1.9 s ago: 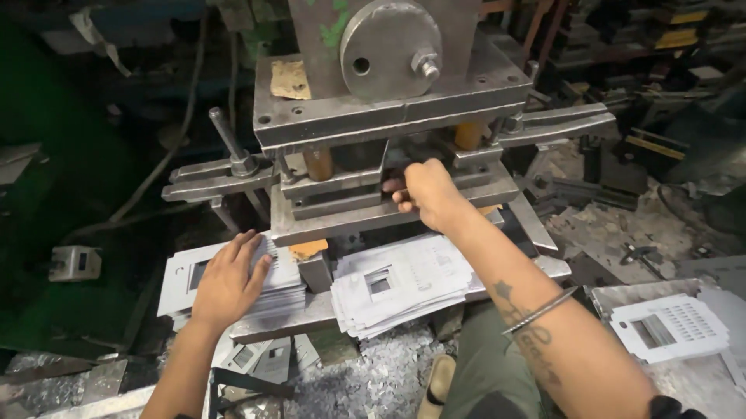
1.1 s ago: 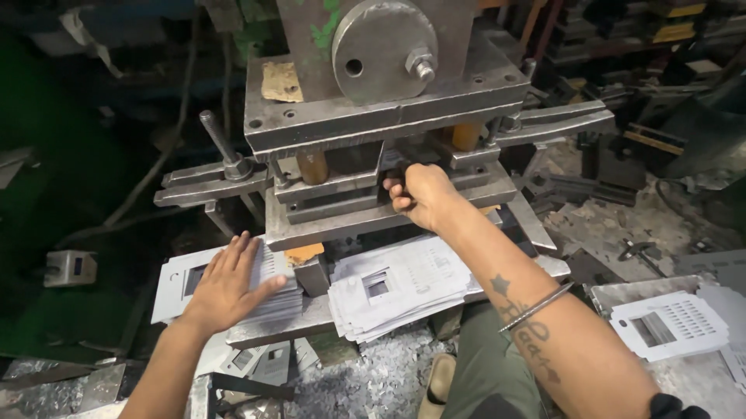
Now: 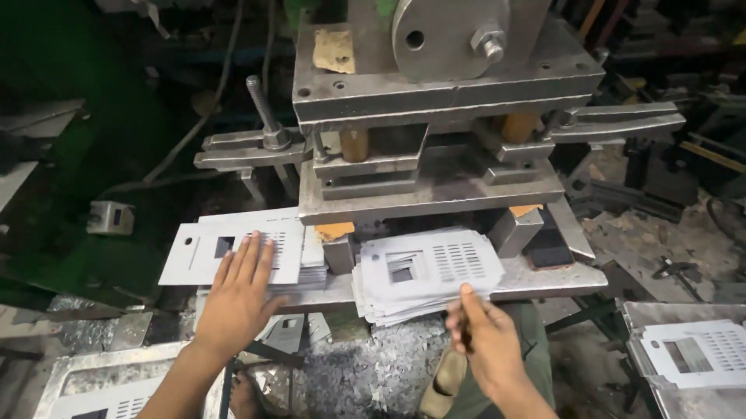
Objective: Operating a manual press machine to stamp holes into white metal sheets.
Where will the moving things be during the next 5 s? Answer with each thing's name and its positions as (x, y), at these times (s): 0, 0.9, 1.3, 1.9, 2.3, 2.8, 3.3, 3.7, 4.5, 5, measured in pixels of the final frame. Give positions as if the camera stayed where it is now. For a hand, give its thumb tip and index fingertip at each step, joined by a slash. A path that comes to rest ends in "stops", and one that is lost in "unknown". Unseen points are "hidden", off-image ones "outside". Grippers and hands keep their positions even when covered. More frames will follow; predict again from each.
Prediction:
white slotted metal sheet: (235, 250) (417, 243) (431, 146) (432, 139) (434, 138) (433, 143) (430, 210) (427, 267) stops
white slotted metal sheet: (262, 218) (262, 218) (226, 248) (227, 254) (228, 254) (229, 254) (230, 255) (227, 267) (428, 214) (428, 164)
left hand: (286, 300)/(266, 243) (321, 306)/(319, 236) (305, 303)/(276, 225) (304, 301)/(277, 227) (302, 297)/(276, 225) (292, 284)/(280, 223) (266, 288)/(281, 228) (208, 309)/(232, 259) (308, 300)/(283, 224) (299, 296)/(263, 230)
right hand: (467, 291)/(454, 311) (481, 250)/(465, 243) (471, 185)/(451, 191) (442, 156)/(432, 158) (437, 169)/(428, 159) (437, 169)/(429, 157) (441, 157)/(437, 154) (459, 296)/(450, 306) (503, 222)/(487, 224) (434, 190)/(418, 196)

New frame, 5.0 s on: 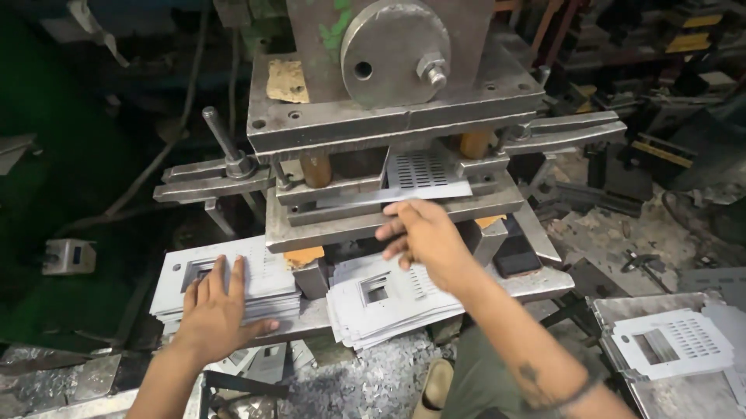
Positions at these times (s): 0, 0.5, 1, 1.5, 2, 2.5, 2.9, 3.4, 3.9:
white slotted metal sheet: (396, 183) (398, 162) (398, 160) (402, 211) (407, 271) (399, 287) stops
white slotted metal sheet: (223, 274) (223, 274) (223, 274) (223, 274) (211, 279) (209, 301) (197, 286) (245, 337) (391, 219)
left hand: (275, 324)/(234, 258) (273, 321)/(233, 257) (274, 320)/(231, 255) (265, 306)/(231, 257) (252, 321)/(248, 245) (208, 333)/(248, 281) (251, 322)/(220, 271) (251, 372)/(270, 334) (255, 328)/(223, 264)
right hand: (403, 208)/(388, 215) (419, 189)/(404, 180) (409, 188)/(400, 182) (404, 174)/(397, 170) (446, 300)/(437, 307) (417, 324)/(408, 343) (395, 339)/(386, 355) (325, 384)/(305, 352) (466, 223)/(454, 226)

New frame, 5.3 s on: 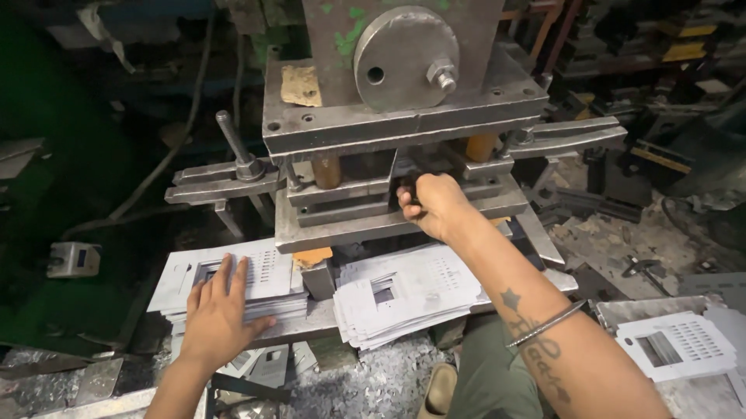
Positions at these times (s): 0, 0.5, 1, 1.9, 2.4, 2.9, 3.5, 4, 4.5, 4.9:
white slotted metal sheet: (409, 163) (415, 218) (421, 278) (407, 286) (407, 286) (407, 286) (407, 286) (407, 286) hidden hidden
white slotted metal sheet: (221, 274) (220, 271) (219, 305) (411, 213) (406, 169) (410, 164) (408, 168) (410, 163) (412, 289) (412, 289)
white slotted metal sheet: hidden hidden (234, 274) (234, 274) (234, 274) (234, 274) (231, 277) (228, 274) (192, 283) (321, 307)
left hand: (273, 322)/(239, 255) (273, 319)/(240, 253) (221, 330)/(239, 287) (269, 311)/(237, 245) (290, 317)/(252, 250) (293, 316)/(252, 249) (287, 315)/(254, 242) (277, 312)/(259, 239) (196, 315)/(199, 265) (340, 321)/(346, 262)
right hand: (416, 190)/(404, 183) (414, 167)/(409, 161) (459, 307)/(452, 314) (472, 211)/(461, 211) (414, 183)/(402, 191) (418, 187)/(408, 180) (412, 188)/(401, 181) (420, 178)/(417, 175) (429, 320)/(419, 334) (364, 321)/(356, 322)

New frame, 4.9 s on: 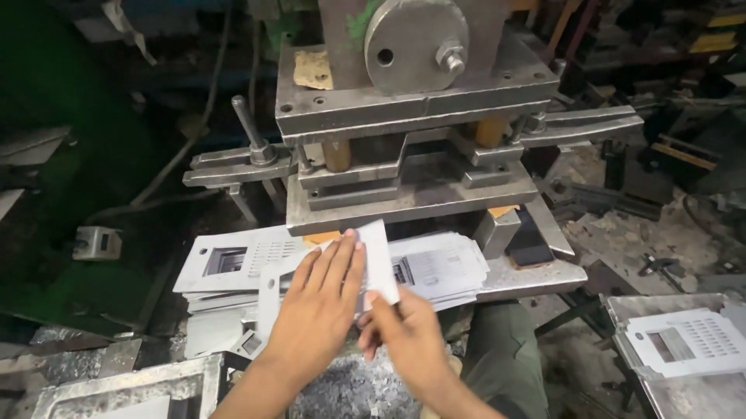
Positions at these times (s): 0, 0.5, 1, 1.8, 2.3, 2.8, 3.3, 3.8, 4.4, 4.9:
white slotted metal sheet: (326, 279) (418, 167) (414, 148) (415, 150) (421, 191) (428, 240) (408, 270) stops
white slotted metal sheet: (239, 258) (239, 258) (238, 259) (238, 259) (226, 269) (210, 261) (240, 294) (381, 257) (414, 160) (413, 152)
left hand: (345, 301)/(352, 243) (292, 297)/(261, 239) (301, 301)/(264, 238) (300, 297)/(265, 236) (222, 298)/(254, 270) (273, 300)/(240, 258) (250, 323)/(260, 293) (313, 345)/(267, 259) (288, 303)/(243, 241) (289, 304)/(242, 242)
right hand: (369, 301)/(361, 303) (476, 201)/(460, 208) (417, 171)/(403, 175) (421, 173)/(408, 168) (425, 165)/(412, 161) (466, 264)/(456, 277) (417, 311)/(407, 328) (455, 260)/(443, 271) (421, 186)/(404, 191) (423, 177)/(415, 169)

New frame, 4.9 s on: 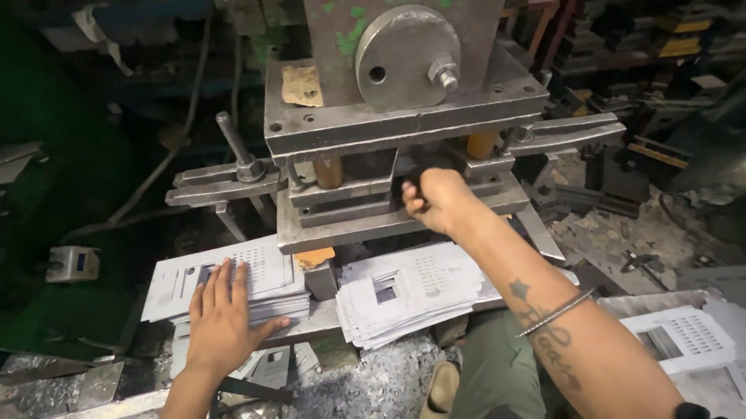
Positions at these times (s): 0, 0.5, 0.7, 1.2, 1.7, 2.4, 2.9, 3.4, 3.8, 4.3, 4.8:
white slotted metal sheet: (410, 161) (408, 160) (408, 162) (413, 218) (419, 275) (408, 280) stops
white slotted metal sheet: (214, 278) (214, 278) (214, 278) (223, 284) (212, 282) (410, 233) (416, 178) (410, 159) (415, 162) (421, 186) (427, 213)
white slotted metal sheet: hidden hidden hidden hidden (241, 270) (241, 270) (228, 270) (224, 273) (224, 273) (224, 278) (226, 293)
left hand: (288, 320)/(237, 258) (284, 313)/(236, 260) (285, 313)/(235, 261) (273, 324)/(248, 283) (186, 324)/(200, 282) (309, 323)/(266, 258) (289, 297)/(257, 247) (289, 300)/(255, 252) (291, 300)/(257, 253) (287, 301)/(261, 262) (231, 326)/(255, 293)
right hand: (421, 185)/(413, 178) (416, 187)/(407, 183) (416, 186)/(405, 182) (418, 178)/(409, 171) (455, 308)/(446, 316) (470, 237)/(453, 239) (428, 201)/(413, 207) (429, 180)/(416, 172) (421, 188)/(408, 179) (422, 188)/(408, 178) (458, 232)/(449, 241)

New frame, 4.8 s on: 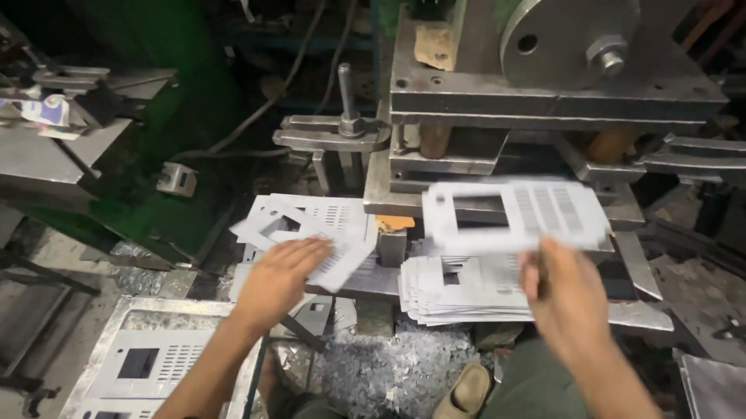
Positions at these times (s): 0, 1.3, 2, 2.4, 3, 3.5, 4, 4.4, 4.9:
white slotted metal sheet: (515, 214) (477, 276) (477, 276) (477, 276) (477, 276) (477, 276) (477, 276) hidden hidden
white slotted metal sheet: (301, 241) (500, 183) (497, 170) (512, 189) (513, 150) (513, 153) (504, 211) (495, 262) (490, 281)
white slotted metal sheet: (321, 213) (321, 213) (321, 213) (321, 213) (321, 213) (321, 213) (310, 225) (311, 230) (302, 235)
left hand: (298, 272)/(326, 248) (340, 274)/(318, 214) (342, 273)/(321, 211) (341, 270)/(323, 209) (340, 268)/(317, 209) (341, 271)/(319, 209) (343, 274)/(322, 212) (310, 273)/(327, 228) (486, 270)/(465, 232)
right hand: (549, 243)/(535, 250) (543, 233)/(519, 236) (517, 183)/(512, 177) (535, 207)/(531, 211) (514, 176)/(506, 165) (509, 175)/(502, 166) (513, 160)/(509, 160) (520, 304)/(509, 309) (474, 360)/(458, 372)

